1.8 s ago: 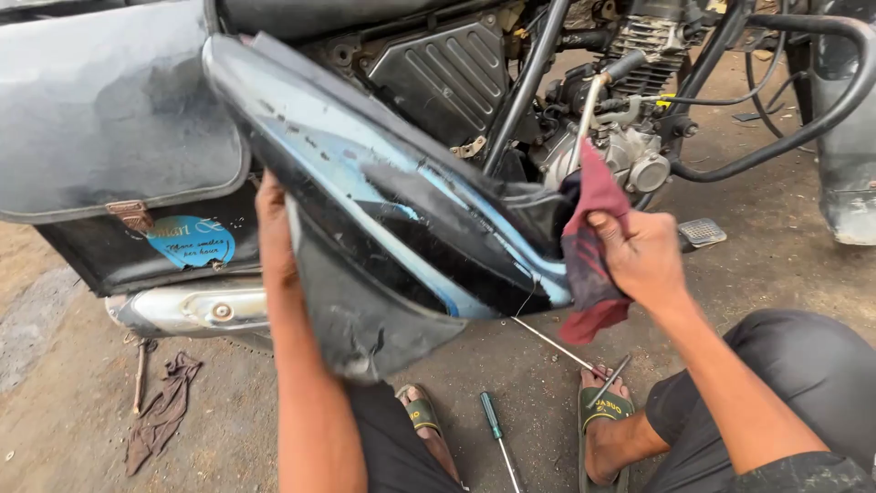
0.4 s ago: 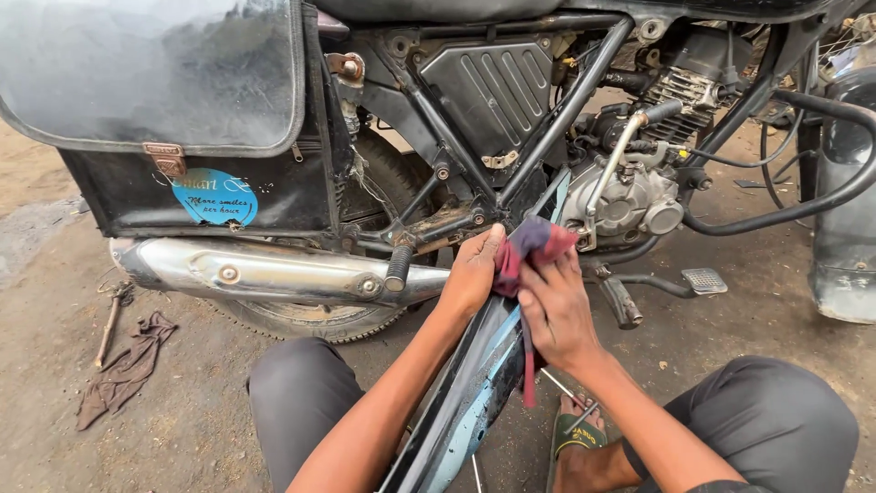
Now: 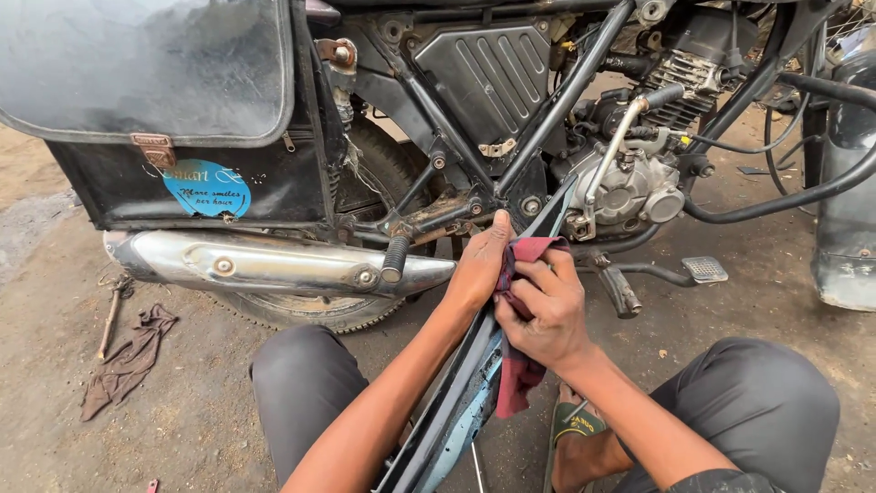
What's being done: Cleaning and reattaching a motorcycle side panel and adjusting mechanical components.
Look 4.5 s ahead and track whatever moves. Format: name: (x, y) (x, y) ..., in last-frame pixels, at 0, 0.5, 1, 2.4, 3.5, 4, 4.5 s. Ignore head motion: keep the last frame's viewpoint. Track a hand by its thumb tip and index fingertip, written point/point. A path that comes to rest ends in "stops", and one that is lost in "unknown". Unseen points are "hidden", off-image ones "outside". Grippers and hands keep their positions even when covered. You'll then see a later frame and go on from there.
black and blue motorcycle side panel: (476, 370) (493, 365) (507, 372) (519, 330) (520, 318) (465, 284) (466, 285)
red and navy cleaning rag: (523, 308) (522, 318) (547, 286) (543, 232) (572, 190) (483, 313) (600, 324)
left hand: (502, 214)/(513, 253) (529, 225)/(520, 251) (516, 245)/(540, 244) (485, 221)/(497, 214) (509, 207)/(504, 222) (405, 154)/(439, 180) (333, 150)/(386, 161)
right hand: (501, 297)/(510, 287) (514, 315)/(516, 295) (547, 248)/(542, 214) (577, 241)/(549, 250) (569, 204)/(591, 149) (498, 332)/(472, 305) (603, 311)/(594, 295)

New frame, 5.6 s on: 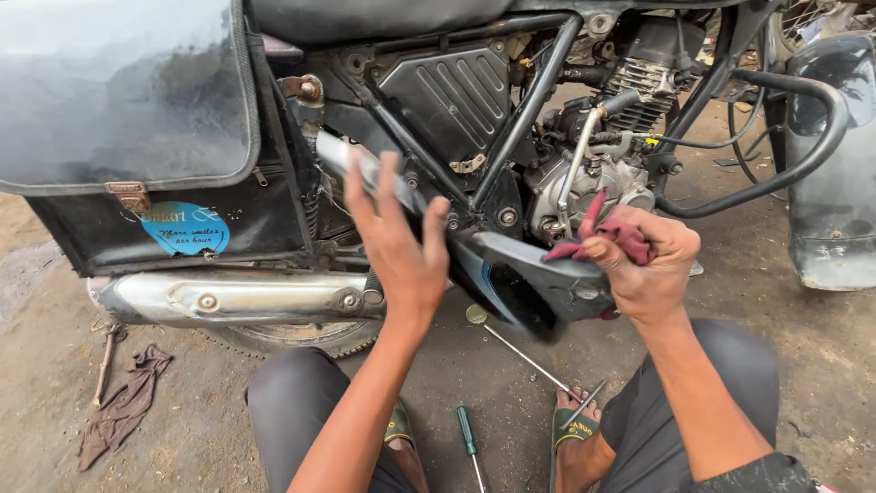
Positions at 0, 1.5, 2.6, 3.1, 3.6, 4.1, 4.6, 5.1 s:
black and blue motorcycle side panel: (486, 267) (500, 383) (430, 387) (455, 330) (468, 367) (503, 372) (512, 365) (508, 360)
red and navy cleaning rag: (609, 240) (580, 350) (494, 328) (534, 322) (520, 330) (550, 309) (564, 276) (623, 215)
left hand: (423, 194)/(382, 173) (480, 222)/(510, 255) (477, 231)/(491, 264) (488, 278)/(496, 270) (482, 314)/(474, 272) (486, 320)/(486, 273) (482, 317)/(485, 268) (490, 311)/(485, 265)
right hand: (587, 235)/(604, 235) (552, 285)/(536, 269) (497, 293)/(486, 277) (527, 246)/(514, 238) (499, 285)/(489, 271) (534, 247)/(521, 223) (563, 221)/(565, 218) (673, 183)/(660, 182)

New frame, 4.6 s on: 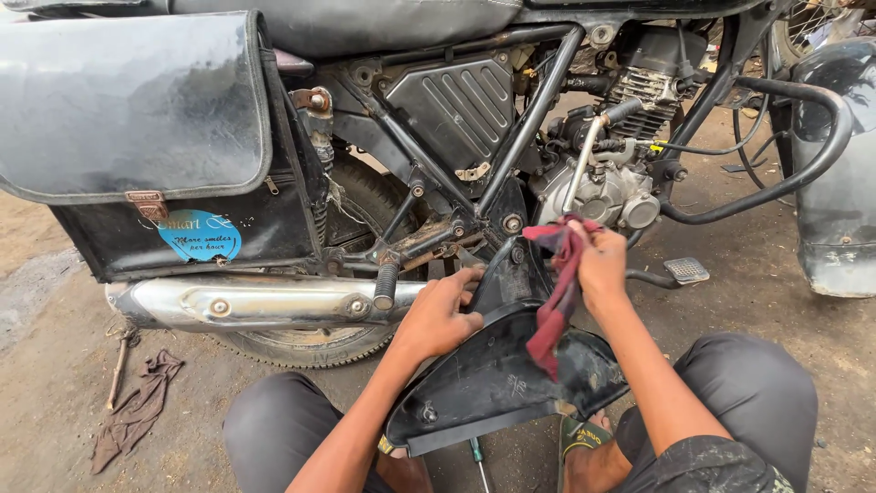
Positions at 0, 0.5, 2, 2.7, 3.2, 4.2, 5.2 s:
black and blue motorcycle side panel: (506, 367) (503, 362) (514, 374) (488, 328) (470, 267) (452, 254) (502, 273)
red and navy cleaning rag: (558, 281) (613, 221) (495, 257) (461, 220) (443, 152) (511, 218) (476, 274)
left hand: (478, 320)/(480, 273) (486, 314)/(481, 270) (475, 265)/(476, 258) (430, 230)/(429, 218) (419, 164)/(418, 150) (379, 166)/(377, 156) (432, 180)/(434, 168)
right hand: (557, 227)/(558, 225) (660, 190)/(648, 190) (488, 274)/(504, 266) (459, 233)/(465, 212) (457, 176)/(447, 152) (523, 173)/(537, 160) (462, 214)/(450, 176)

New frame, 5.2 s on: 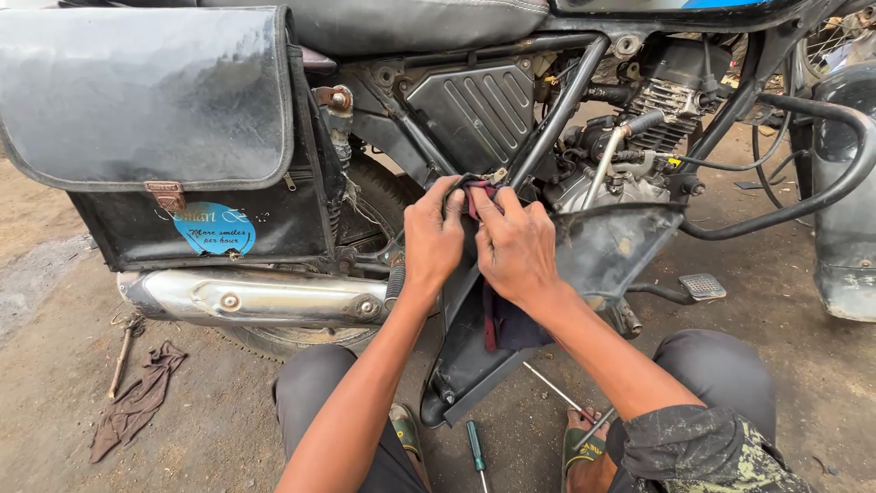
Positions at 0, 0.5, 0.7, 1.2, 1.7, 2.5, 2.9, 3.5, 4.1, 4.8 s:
black and blue motorcycle side panel: (527, 288) (537, 329) (530, 322) (520, 342) (522, 355) (516, 332) (515, 265) (502, 257) (502, 228) (509, 254)
red and navy cleaning rag: (501, 288) (514, 235) (539, 251) (528, 281) (528, 288) (527, 282) (456, 305) (504, 281) (446, 345) (457, 383)
left hand: (460, 191)/(462, 178) (482, 215)/(485, 196) (480, 211)/(479, 200) (488, 221)/(488, 208) (490, 227)/(490, 218) (484, 224)/(485, 212) (426, 198)/(424, 188) (414, 191)/(416, 184) (393, 185)/(399, 183) (395, 195)/(407, 195)
right hand: (488, 226)/(478, 187) (530, 188)/(522, 161) (536, 191)/(535, 178) (498, 221)/(504, 204) (517, 211)/(510, 203) (523, 218)/(517, 207) (445, 313)/(440, 285) (514, 294)/(527, 259) (473, 368)/(464, 339) (471, 378)/(463, 382)

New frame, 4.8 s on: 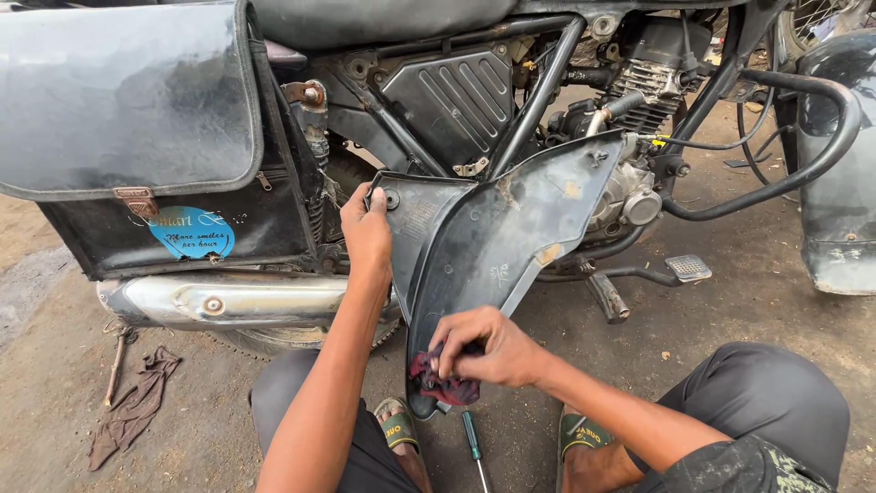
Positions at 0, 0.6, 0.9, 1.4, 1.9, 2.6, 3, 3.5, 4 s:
black and blue motorcycle side panel: (495, 244) (477, 237) (488, 244) (515, 173) (512, 179) (454, 156) (451, 136) (487, 141) (468, 142)
red and navy cleaning rag: (445, 377) (501, 261) (530, 254) (692, 145) (478, 220) (487, 300) (487, 254) (485, 264) (506, 274)
left hand: (376, 189)/(389, 189) (363, 183)/(373, 181) (396, 189)/(391, 169) (456, 215)/(435, 215) (433, 202)/(439, 231) (356, 199)/(381, 225) (393, 204)/(399, 237) (424, 207)/(427, 234) (383, 206)/(394, 234)
right hand: (459, 370)/(450, 375) (519, 290)/(520, 222) (581, 236)/(567, 217) (706, 131)/(690, 128) (484, 225)/(475, 182) (507, 264)/(499, 245) (495, 219)/(511, 220) (491, 227)/(515, 237) (510, 239)/(522, 243)

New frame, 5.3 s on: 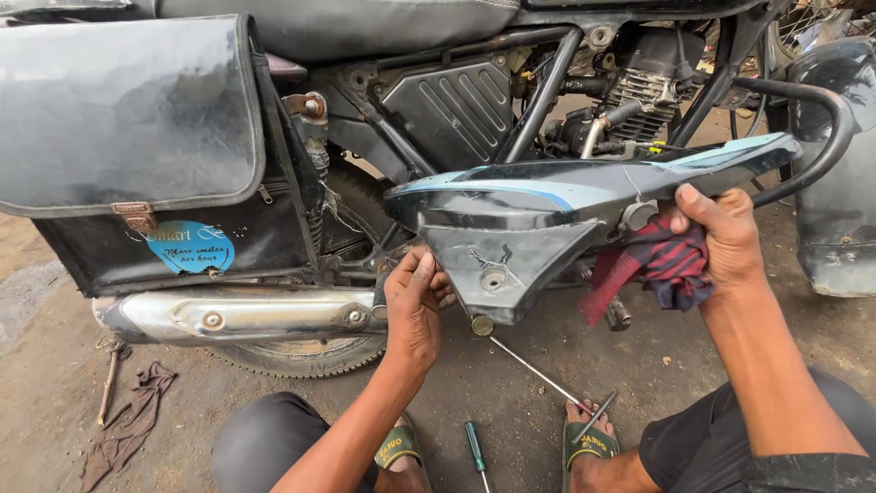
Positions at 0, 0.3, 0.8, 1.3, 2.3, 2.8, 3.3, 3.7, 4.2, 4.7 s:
black and blue motorcycle side panel: (561, 205) (571, 194) (537, 265) (414, 368) (471, 270) (518, 192) (512, 111) (477, 97) (471, 96) (466, 102)
red and navy cleaning rag: (654, 263) (691, 283) (654, 310) (533, 354) (607, 424) (549, 436) (549, 436) (549, 436) hidden hidden
left hand: (431, 253)/(444, 262) (433, 270)/(441, 261) (282, 281)/(334, 208) (233, 268)/(336, 256) (276, 236)/(311, 209) (332, 172)/(360, 168) (369, 92)/(365, 89) (342, 82)/(341, 85) (330, 89)/(330, 87) (332, 87)/(336, 89)
right hand: (683, 191)/(678, 188) (735, 217)/(729, 187) (651, 273)/(648, 260) (523, 394)/(538, 401) (566, 378)/(547, 349) (634, 169)/(630, 161) (617, 81)/(618, 80) (605, 34)/(608, 31) (598, 28)/(602, 26) (592, 29)/(602, 28)

